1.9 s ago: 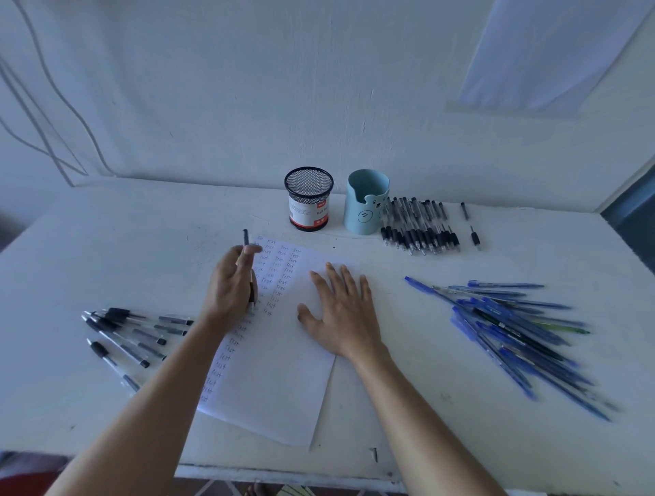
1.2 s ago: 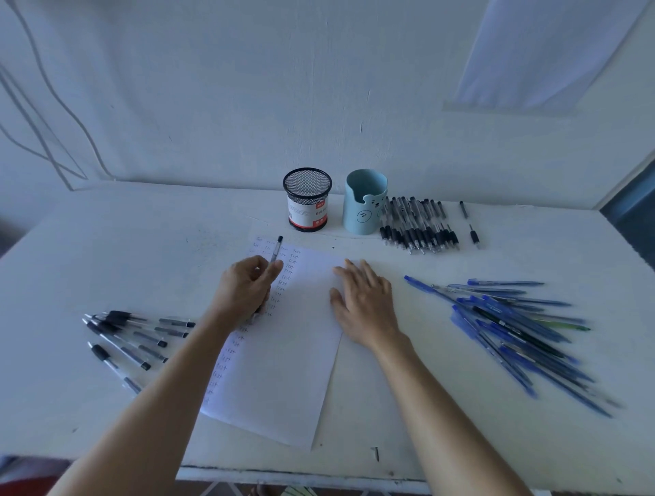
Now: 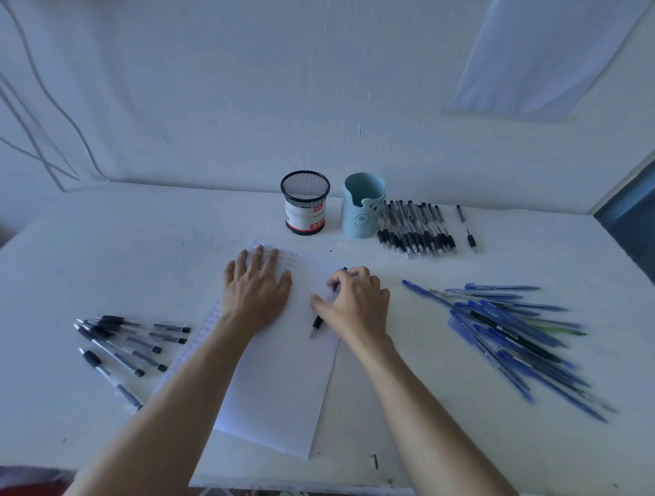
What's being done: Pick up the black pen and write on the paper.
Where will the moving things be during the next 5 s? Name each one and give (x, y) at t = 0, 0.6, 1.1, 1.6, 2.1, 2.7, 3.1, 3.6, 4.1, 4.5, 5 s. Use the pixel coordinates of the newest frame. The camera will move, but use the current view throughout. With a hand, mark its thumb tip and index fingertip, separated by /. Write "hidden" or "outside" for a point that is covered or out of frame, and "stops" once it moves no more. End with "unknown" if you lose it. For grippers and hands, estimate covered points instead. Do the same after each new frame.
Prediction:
black-grip clear pen: (327, 302) (415, 239) (411, 220) hidden hidden hidden hidden hidden hidden hidden hidden
black-grip clear pen: (143, 324) (143, 324) (143, 324) (143, 324) (143, 324) (141, 327) (184, 271) (227, 290) (234, 285) (230, 295) (224, 291)
left hand: (285, 270)/(271, 248) (285, 270)/(271, 249) (285, 271)/(271, 249) (285, 270)/(272, 249) (237, 266)/(247, 256) (179, 323)/(183, 321) (193, 263)/(189, 263) (202, 239)/(231, 237) (245, 264)/(253, 282) (266, 290)/(252, 296) (241, 308)/(228, 306)
right hand: (318, 295)/(329, 286) (404, 243)/(404, 230) (407, 218)/(409, 210) (360, 258)/(360, 244) (297, 312)/(300, 282) (299, 315)/(301, 283) (296, 320)/(301, 286) (294, 318)/(303, 283) stops

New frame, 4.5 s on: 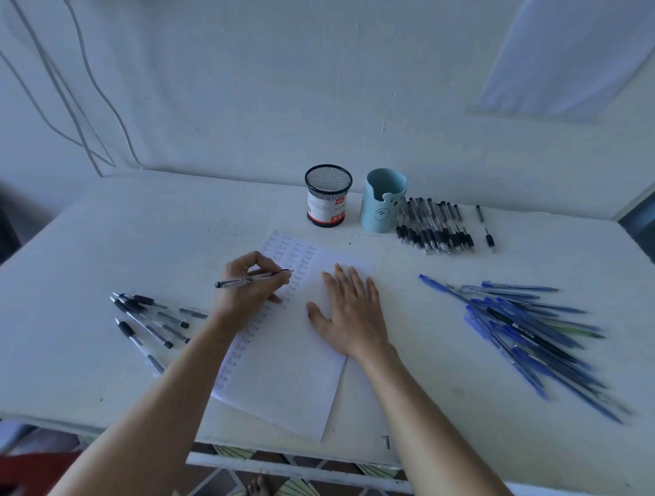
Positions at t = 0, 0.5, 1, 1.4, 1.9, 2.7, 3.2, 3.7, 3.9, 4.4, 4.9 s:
black-grip clear pen: (254, 278) (249, 274) (251, 276) (254, 278) (258, 279) (256, 270) (267, 277) (327, 282) (337, 286) (356, 271) (440, 212)
left hand: (288, 276)/(274, 281) (263, 291)/(253, 287) (264, 293)/(253, 287) (264, 294)/(254, 287) (267, 293)/(257, 287) (258, 241)/(270, 249) (277, 255)/(285, 272) (334, 268)/(322, 257) (316, 249)/(311, 246) (308, 257)/(303, 242) (320, 250)/(312, 238)
right hand: (313, 303)/(326, 270) (313, 303)/(326, 271) (313, 303)/(325, 270) (313, 302)/(326, 271) (313, 303)/(326, 271) (313, 303)/(326, 271) (339, 296)/(350, 268) (345, 292)/(352, 265) (347, 289)/(352, 267) (356, 275)/(362, 275) (444, 218)/(442, 220)

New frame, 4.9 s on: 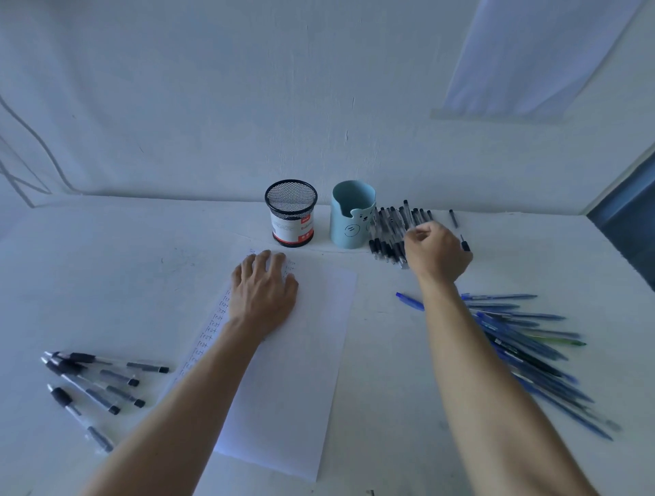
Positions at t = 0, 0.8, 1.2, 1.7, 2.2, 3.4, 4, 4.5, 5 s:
black-grip clear pen: (117, 363) (117, 363) (117, 363) (122, 360) (173, 306) (206, 323) (212, 320) (213, 321) (218, 321)
left hand: (288, 276)/(280, 260) (284, 275)/(276, 258) (212, 302)/(220, 298) (152, 365)/(160, 352) (180, 299)/(195, 305) (244, 321)/(228, 331) (227, 338)/(212, 333) stops
right hand: (418, 230)/(416, 232) (349, 272)/(352, 262) (284, 335)/(291, 297) (287, 342)/(290, 298) (287, 343)/(290, 298) (279, 336)/(293, 298) stops

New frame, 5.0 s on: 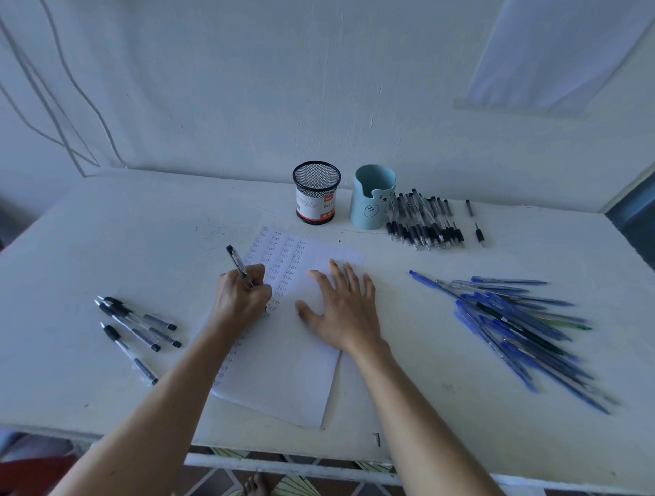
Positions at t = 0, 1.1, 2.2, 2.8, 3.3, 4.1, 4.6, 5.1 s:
black-grip clear pen: (248, 279) (250, 271) (330, 281) (344, 269) (427, 205) (406, 214) hidden hidden
left hand: (254, 296)/(247, 289) (245, 245)/(266, 259) (293, 251)/(291, 237) (299, 260)/(288, 236) (301, 259)/(290, 238) (302, 258)/(290, 238) (299, 257)/(284, 237) (227, 304)/(233, 300)
right hand: (300, 300)/(313, 268) (319, 284)/(331, 261) (332, 279)/(328, 255) (356, 284)/(346, 269) (430, 219)/(427, 204) (399, 223)/(404, 213) (329, 274)/(329, 263) (311, 297)/(312, 268)

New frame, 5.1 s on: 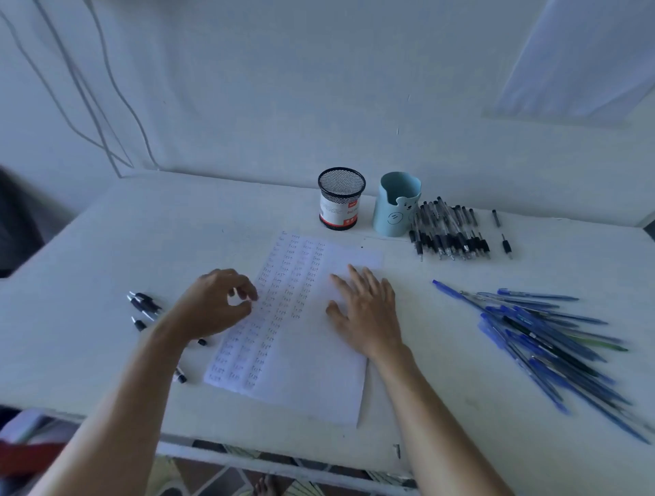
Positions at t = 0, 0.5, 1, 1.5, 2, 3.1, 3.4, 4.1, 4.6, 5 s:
black-grip clear pen: (159, 307) (174, 302) (255, 259) (278, 273) (272, 269) (267, 279) (268, 280) (272, 281) (255, 269) (276, 269)
left hand: (250, 306)/(257, 302) (206, 311)/(210, 302) (270, 260)/(270, 259) (298, 228)/(302, 244) (293, 253)/(295, 268) (281, 298)/(269, 291) (282, 299)/(271, 291) (285, 302)/(272, 295) (284, 273)/(278, 272) (272, 246)/(286, 272)
right hand: (333, 303)/(333, 273) (336, 302)/(334, 273) (334, 307)/(334, 273) (336, 309)/(343, 276) (330, 307)/(350, 269) stops

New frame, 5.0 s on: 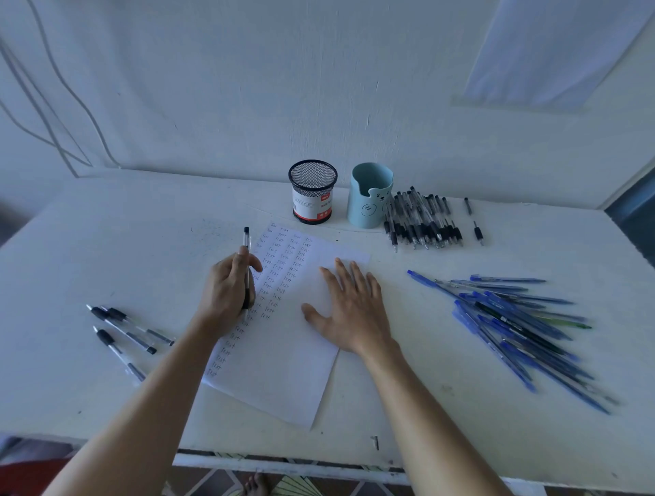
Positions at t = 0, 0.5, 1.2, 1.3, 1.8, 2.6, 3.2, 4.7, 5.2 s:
black-grip clear pen: (247, 268) (303, 283) (322, 295) (325, 295) (384, 245) (418, 206) hidden hidden hidden
black-grip clear pen: (140, 327) (140, 327) (140, 327) (140, 327) (140, 327) (140, 327) (140, 327) (187, 258) (234, 272)
left hand: (242, 244)/(258, 270) (316, 275)/(298, 266) (294, 259)/(291, 237) (294, 259)/(291, 238) (298, 260)/(291, 241) (304, 254)/(296, 241) (298, 256)/(292, 238) (192, 252)/(206, 254) (252, 238)/(268, 248)
right hand: (307, 305)/(324, 265) (337, 292)/(344, 255) (310, 295)/(320, 283) (322, 293)/(324, 278) (385, 252)/(383, 234) (411, 208)/(419, 195) (343, 259)/(340, 253) (302, 306)/(309, 274) (302, 305)/(310, 275)

